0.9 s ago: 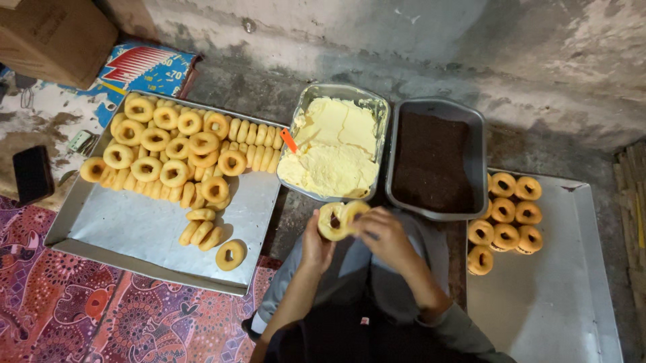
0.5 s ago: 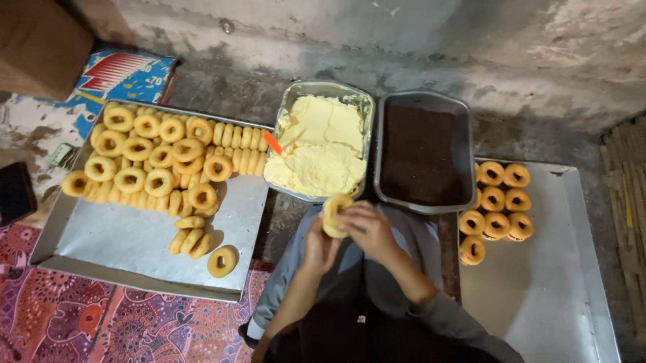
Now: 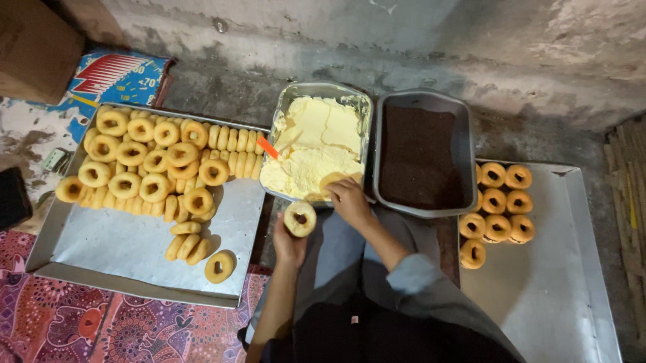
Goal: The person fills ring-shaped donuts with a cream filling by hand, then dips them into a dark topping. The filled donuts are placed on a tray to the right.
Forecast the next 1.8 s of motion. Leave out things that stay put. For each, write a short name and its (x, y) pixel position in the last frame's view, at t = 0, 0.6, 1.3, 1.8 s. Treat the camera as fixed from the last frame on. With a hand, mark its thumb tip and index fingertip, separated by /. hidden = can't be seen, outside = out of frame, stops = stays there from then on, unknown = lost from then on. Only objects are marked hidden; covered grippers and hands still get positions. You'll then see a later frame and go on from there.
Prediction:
ring donut: (300, 218) (362, 211) (407, 187) (415, 188)
ring donut: (334, 185) (369, 189) (445, 186) (423, 177)
left hand: (278, 214)/(295, 206) (351, 204)/(360, 195) (408, 189)/(405, 182) (406, 180)/(416, 176)
right hand: (329, 194)/(325, 187) (367, 205)/(367, 195) (461, 189)/(454, 183) (433, 181)/(446, 167)

